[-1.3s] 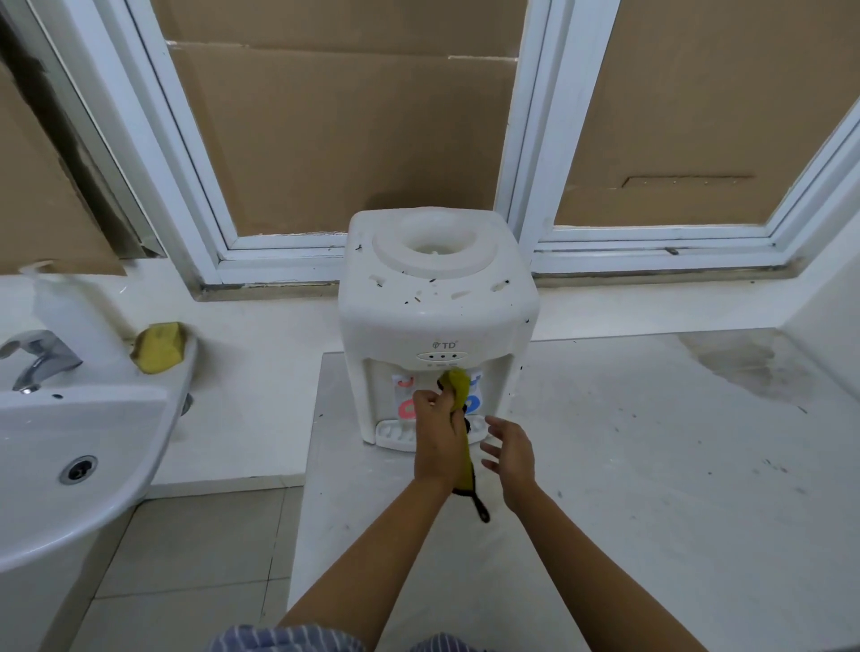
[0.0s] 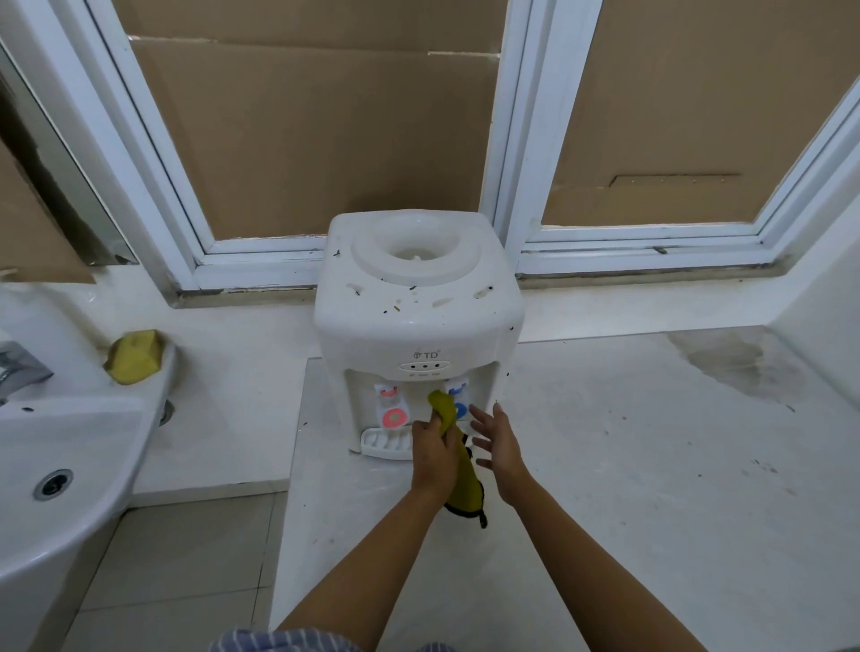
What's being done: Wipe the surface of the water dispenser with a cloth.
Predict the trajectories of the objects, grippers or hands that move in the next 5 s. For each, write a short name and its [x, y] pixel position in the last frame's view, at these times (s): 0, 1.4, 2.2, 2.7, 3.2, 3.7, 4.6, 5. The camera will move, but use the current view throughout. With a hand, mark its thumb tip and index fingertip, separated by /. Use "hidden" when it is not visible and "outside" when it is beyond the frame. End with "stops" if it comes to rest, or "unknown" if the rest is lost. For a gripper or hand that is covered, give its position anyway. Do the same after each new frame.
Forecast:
yellow cloth with black trim: [462, 460] [538, 316] [495, 244] [522, 301] [487, 299] [427, 317] [476, 298] [437, 314]
left hand: [449, 424]/[450, 418] [446, 237]/[455, 247] [424, 236]/[398, 205] [411, 216]/[398, 205] [410, 200]/[389, 208] [333, 154]/[343, 162] [409, 229]/[394, 220] [397, 214]/[366, 211]
right hand: [498, 407]/[473, 406] [554, 272]/[531, 272] [482, 241]/[481, 244] [463, 276]/[483, 263] [453, 295]/[461, 311] [350, 318]/[375, 310] [465, 311]/[469, 318] [392, 325]/[426, 290]

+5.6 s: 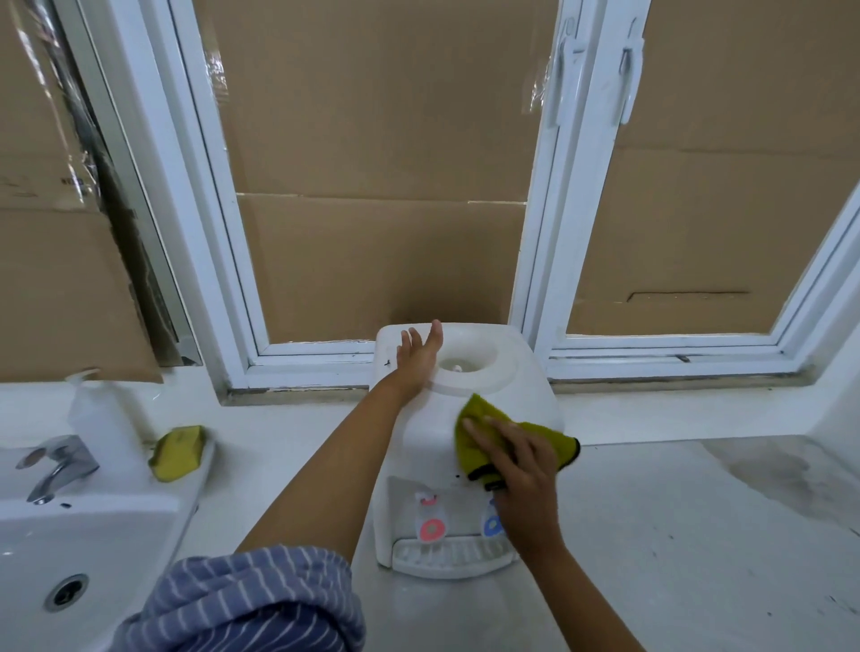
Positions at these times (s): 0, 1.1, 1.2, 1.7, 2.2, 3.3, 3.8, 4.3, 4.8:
yellow cloth with black trim: [508, 437] [527, 405] [514, 416] [572, 414] [530, 367] [514, 438] [524, 403] [520, 441] [577, 424]
left hand: [444, 327]/[421, 327] [444, 357]/[441, 329] [451, 355]/[437, 329] [453, 356]/[434, 325] [455, 353]/[435, 324] [421, 326]/[422, 313] [407, 328]/[426, 325] [413, 326]/[427, 325] [461, 364]/[442, 326]
right hand: [509, 467]/[479, 424] [511, 427]/[512, 398] [492, 444]/[496, 402] [507, 352]/[523, 348] [511, 368]/[524, 357] [437, 425]/[447, 395] [512, 415]/[522, 390] [457, 443]/[458, 403] [509, 356]/[524, 347]

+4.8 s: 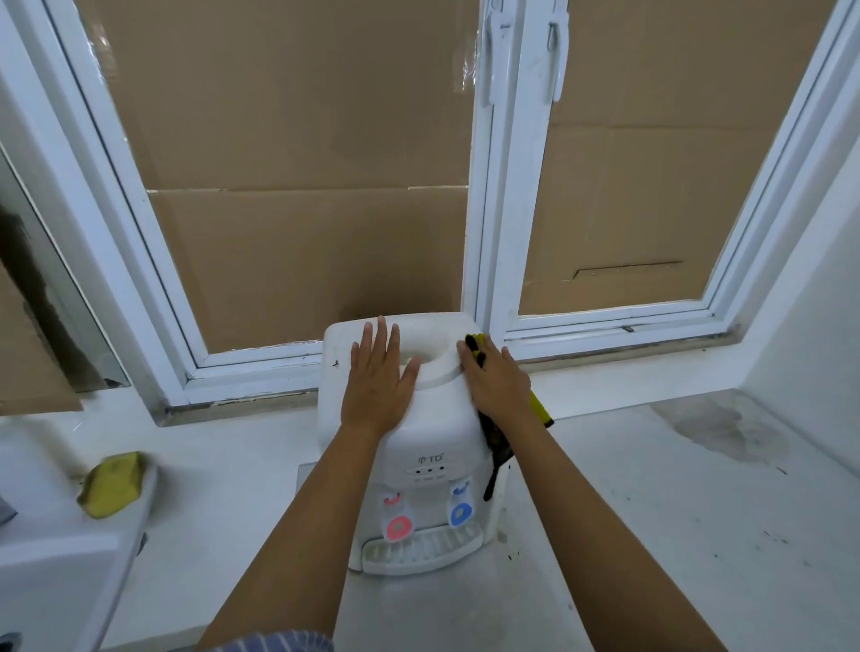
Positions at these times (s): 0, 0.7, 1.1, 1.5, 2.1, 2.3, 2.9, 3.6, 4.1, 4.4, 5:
yellow cloth with black trim: [532, 406] [471, 337] [442, 310] [469, 338] [477, 346] [479, 348] [501, 437] [450, 441] [365, 448] [290, 476] [293, 559]
left hand: [412, 358]/[390, 321] [429, 338]/[391, 319] [424, 333]/[390, 320] [427, 331]/[391, 313] [426, 331]/[394, 317] [427, 331]/[395, 317] [424, 327]/[393, 312] [286, 367]/[304, 353] [153, 419]/[194, 401] [208, 409]/[292, 418] [284, 511]/[296, 494]
right hand: [460, 345]/[475, 335] [459, 334]/[461, 325] [434, 299]/[439, 326] [462, 339]/[465, 324] [434, 297]/[446, 309] [449, 294]/[458, 307] [500, 355]/[497, 360] [375, 431]/[379, 394] [281, 414]/[285, 445] [301, 384]/[263, 419] [304, 438]/[347, 479]

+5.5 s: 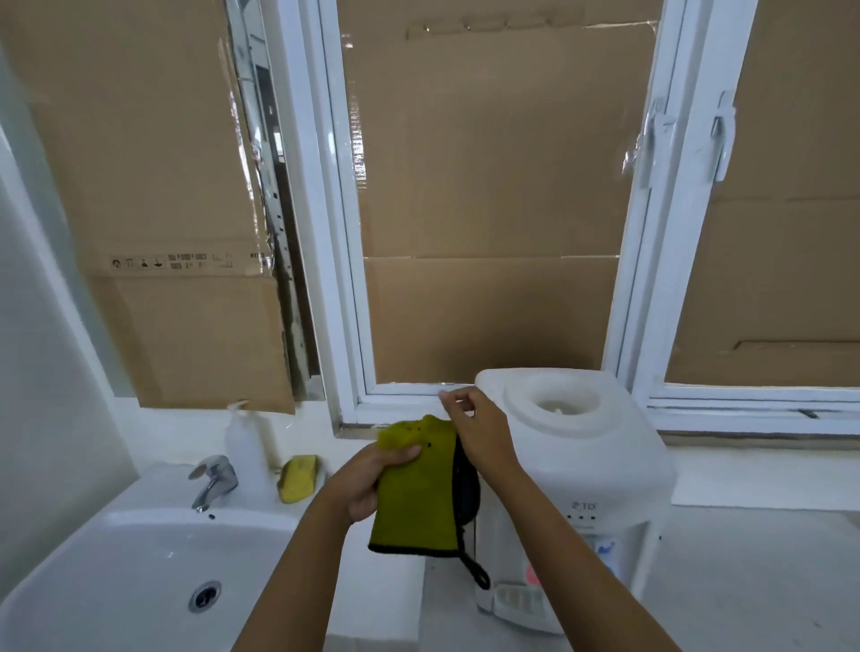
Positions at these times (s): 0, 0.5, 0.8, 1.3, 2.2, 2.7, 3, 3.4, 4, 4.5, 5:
yellow cloth with black trim: [419, 487] [476, 393] [487, 395] [490, 384] [498, 375] [512, 368] [518, 367] [541, 364] [495, 367] [489, 384] [506, 367]
left hand: [419, 449]/[429, 442] [487, 379]/[496, 401] [497, 387]/[475, 387] [496, 381]/[490, 374] [501, 374]/[502, 370] [513, 362]/[512, 368] [522, 362]/[523, 367] [551, 359]/[547, 366] [498, 362]/[497, 373] [497, 385]/[489, 374] [511, 357]/[508, 373]
right hand: [442, 394]/[444, 405] [574, 382]/[561, 377] [544, 401]/[539, 389] [533, 411]/[533, 393] [533, 407]/[528, 401] stops

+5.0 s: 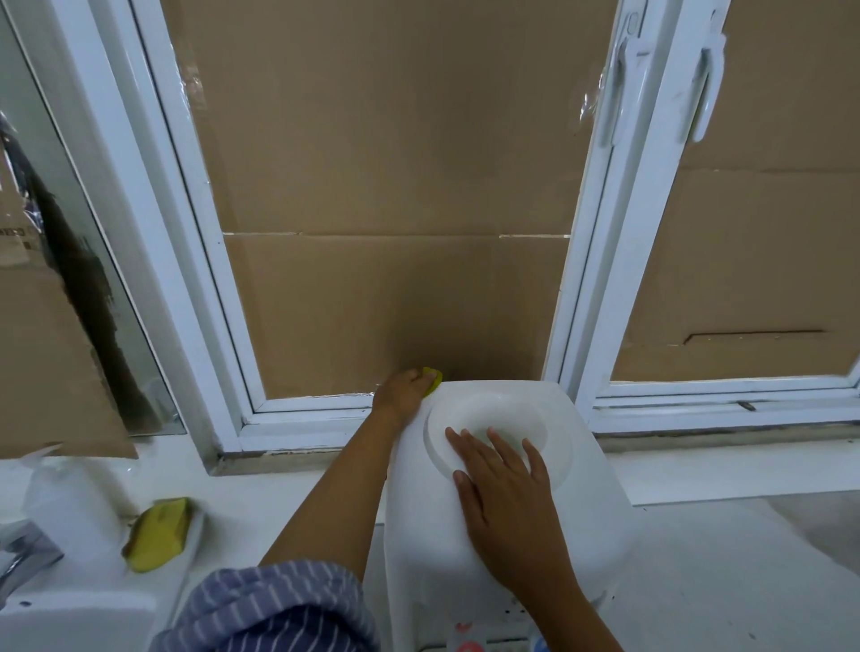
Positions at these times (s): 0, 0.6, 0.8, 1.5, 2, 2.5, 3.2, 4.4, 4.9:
yellow cloth with black trim: [430, 379] [392, 397] [411, 400] [452, 386] [414, 410] [408, 495] outside outside [629, 560]
left hand: [437, 368]/[434, 385] [394, 393]/[397, 394] [417, 401]/[414, 386] [455, 373]/[459, 377] [416, 412]/[409, 394] [417, 506]/[405, 477] [402, 634]/[408, 612] [620, 488]/[625, 482] [620, 473]/[590, 444]
right hand: [463, 465]/[456, 439] [465, 472]/[458, 440] [465, 472]/[459, 438] [464, 472]/[458, 436] [476, 468]/[473, 424] [524, 473]/[512, 444] [551, 554]/[537, 526] [745, 589]/[763, 601] [635, 567]/[614, 535]

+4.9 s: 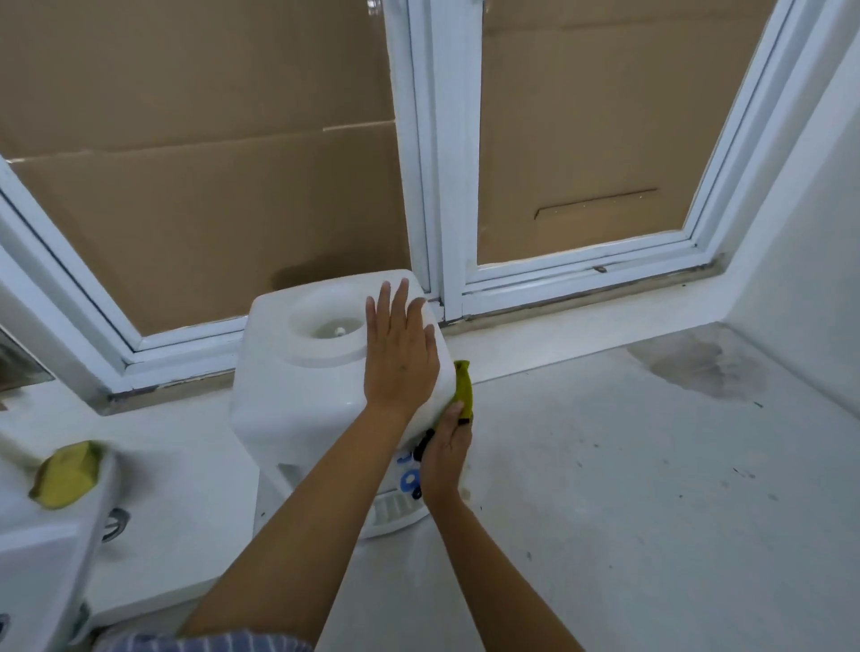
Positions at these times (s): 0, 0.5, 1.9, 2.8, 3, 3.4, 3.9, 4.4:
yellow cloth with black trim: [460, 397] [449, 492] [455, 425] [461, 421] [452, 480] [461, 474] [457, 458] [457, 370]
left hand: [428, 324]/[418, 309] [436, 322]/[416, 303] [437, 316]/[415, 290] [437, 313]/[416, 297] stops
right hand: [458, 399]/[453, 382] [459, 456]/[452, 468] [448, 434]/[457, 413] [452, 429]/[459, 414] [457, 465]/[457, 456] [465, 438]/[462, 438] [463, 428]/[450, 425] [466, 360]/[454, 351]

